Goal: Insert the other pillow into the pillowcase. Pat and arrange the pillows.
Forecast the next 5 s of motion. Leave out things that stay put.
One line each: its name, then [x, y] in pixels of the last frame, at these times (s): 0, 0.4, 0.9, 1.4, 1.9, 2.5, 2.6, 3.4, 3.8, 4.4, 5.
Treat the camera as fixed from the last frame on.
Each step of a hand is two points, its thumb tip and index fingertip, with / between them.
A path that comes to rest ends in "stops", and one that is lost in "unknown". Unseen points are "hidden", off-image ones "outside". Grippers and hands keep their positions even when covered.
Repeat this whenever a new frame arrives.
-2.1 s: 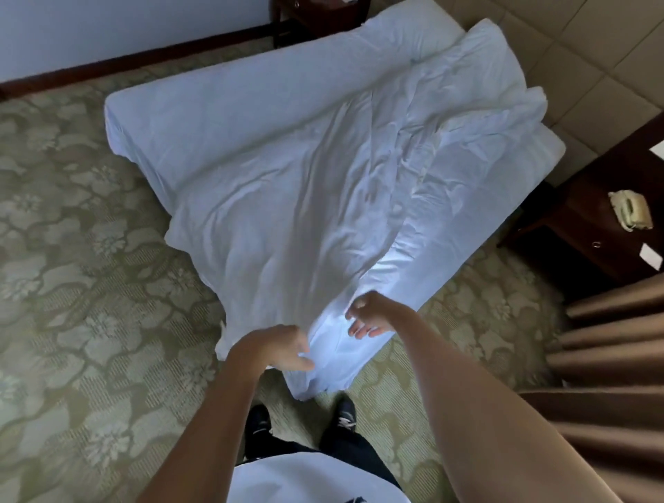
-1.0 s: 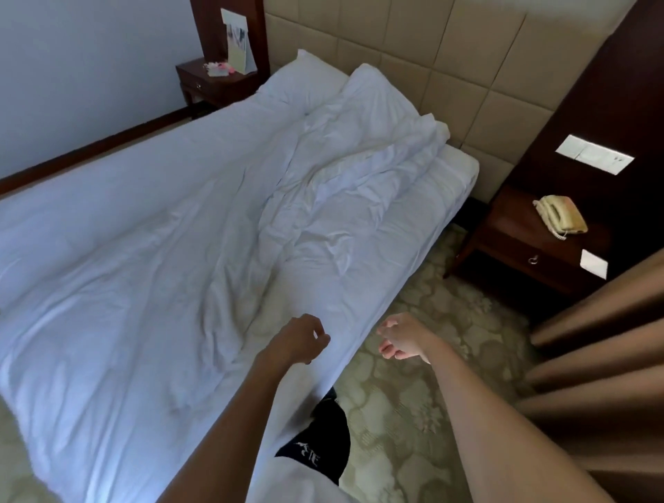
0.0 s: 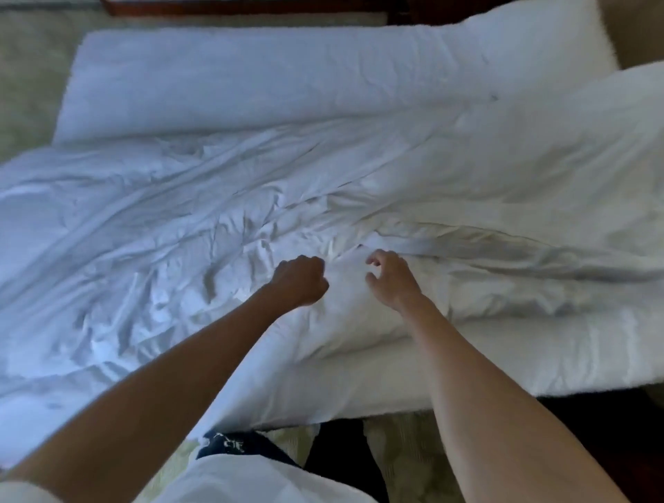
white duvet: [332, 207] [332, 207] [343, 212] [396, 229] [509, 240] [558, 198] [560, 197] [577, 199] [511, 194] [402, 226] [396, 225]
left hand: [322, 276]/[315, 278] [360, 248]/[348, 225] [371, 275]/[370, 264] [424, 354]/[414, 339] [562, 330]/[548, 315] [634, 282]/[617, 253] [634, 278]/[613, 247] [627, 281]/[610, 252] [644, 284]/[629, 283] [462, 279]/[457, 252] [457, 262]/[419, 240]
right hand: [369, 274]/[369, 264] [377, 247]/[371, 201] [412, 272]/[409, 269] [507, 336]/[499, 328] [645, 328]/[641, 324] outside/[656, 256] outside outside [597, 191]/[591, 182] [466, 273]/[454, 260] [504, 276]/[501, 262]

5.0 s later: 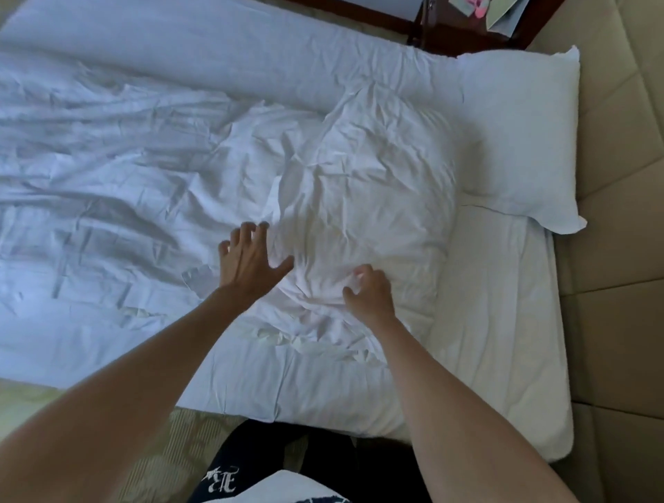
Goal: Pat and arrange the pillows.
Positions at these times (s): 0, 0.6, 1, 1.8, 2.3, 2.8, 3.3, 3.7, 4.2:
white duvet: [233, 202] [260, 204] [257, 215] [204, 212] [204, 212] [252, 203] [250, 186] [267, 188] [289, 196]
left hand: [293, 261]/[264, 228] [310, 251]/[283, 252] [282, 269]/[277, 270] [203, 278]/[186, 248] [260, 215]/[253, 196] [277, 137]/[235, 133] [263, 130]/[264, 118] [297, 125]/[285, 88] [305, 155]/[295, 129]
right hand: [346, 293]/[353, 279] [370, 272]/[403, 254] [351, 291]/[393, 269] [301, 297]/[334, 274] [326, 219]/[359, 202] [321, 173]/[359, 148] [311, 170]/[345, 149] [335, 142]/[359, 125] [330, 155]/[356, 138]

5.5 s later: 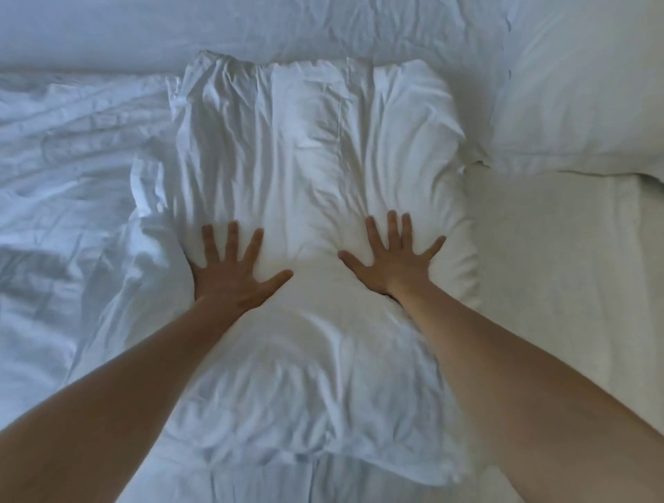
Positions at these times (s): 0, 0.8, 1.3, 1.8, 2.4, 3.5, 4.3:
white duvet: [249, 264] [227, 255] [230, 263] [213, 206] [213, 206] outside outside
left hand: [288, 268]/[257, 225] [264, 322]/[242, 275] [264, 322]/[240, 280] [182, 379]/[173, 328] outside outside outside
right hand: [341, 251]/[371, 216] [323, 302]/[358, 265] [318, 309]/[353, 266] [227, 357]/[278, 319] outside outside outside

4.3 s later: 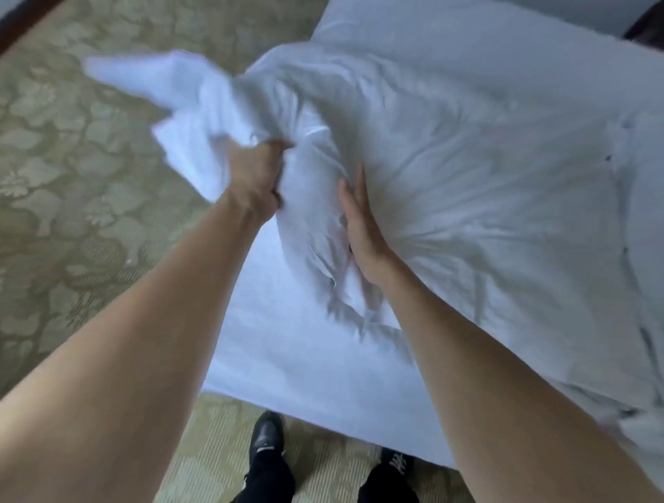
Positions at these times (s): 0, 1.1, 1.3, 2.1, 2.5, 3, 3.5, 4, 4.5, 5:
white duvet: [456, 207] outside outside [595, 266] [631, 241] [583, 218] [556, 201] [563, 219] [634, 258] [663, 264]
left hand: [290, 149]/[282, 146] [656, 404]/[658, 364] outside/[655, 294] [524, 288]/[506, 249] [531, 243]/[518, 230] [536, 137]/[531, 75] [531, 156]/[515, 114] [525, 149]/[512, 128] [542, 278]/[530, 242] [516, 299]/[481, 251]
right hand: [334, 180]/[359, 167] outside outside [516, 274]/[551, 249] [540, 223]/[569, 222] [546, 123]/[576, 96] [525, 149]/[543, 138] [531, 149]/[549, 146] [555, 271]/[579, 251] [567, 319]/[599, 297]

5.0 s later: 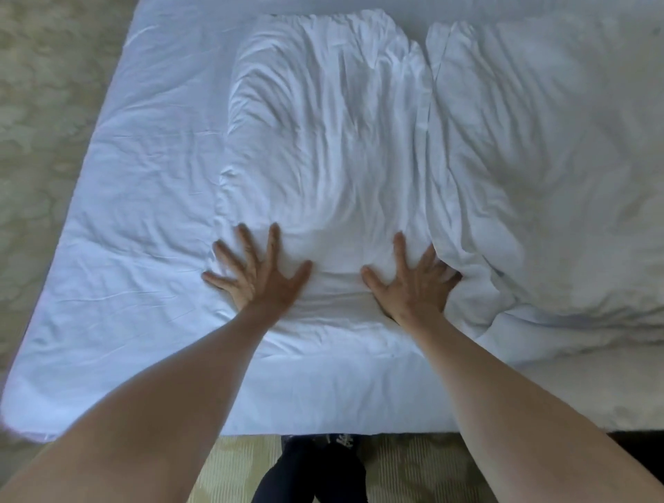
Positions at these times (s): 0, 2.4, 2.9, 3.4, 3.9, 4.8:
white duvet: [431, 187] outside outside outside outside outside
left hand: [312, 263]/[271, 226] outside outside outside outside outside
right hand: [365, 266]/[403, 234] outside outside outside outside outside

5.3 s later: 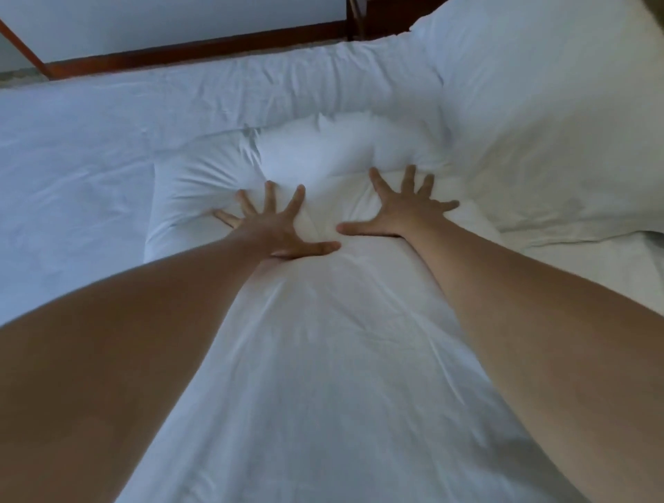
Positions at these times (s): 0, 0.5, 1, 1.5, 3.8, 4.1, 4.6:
white duvet: [332, 306] [336, 288] [336, 325] [326, 431] outside outside outside
left hand: [341, 245]/[303, 184] [345, 228]/[309, 177] [324, 268]/[307, 235] outside/[256, 475] outside outside outside
right hand: [337, 231]/[376, 167] [332, 219]/[370, 161] [363, 270]/[401, 226] outside/[535, 441] outside unknown

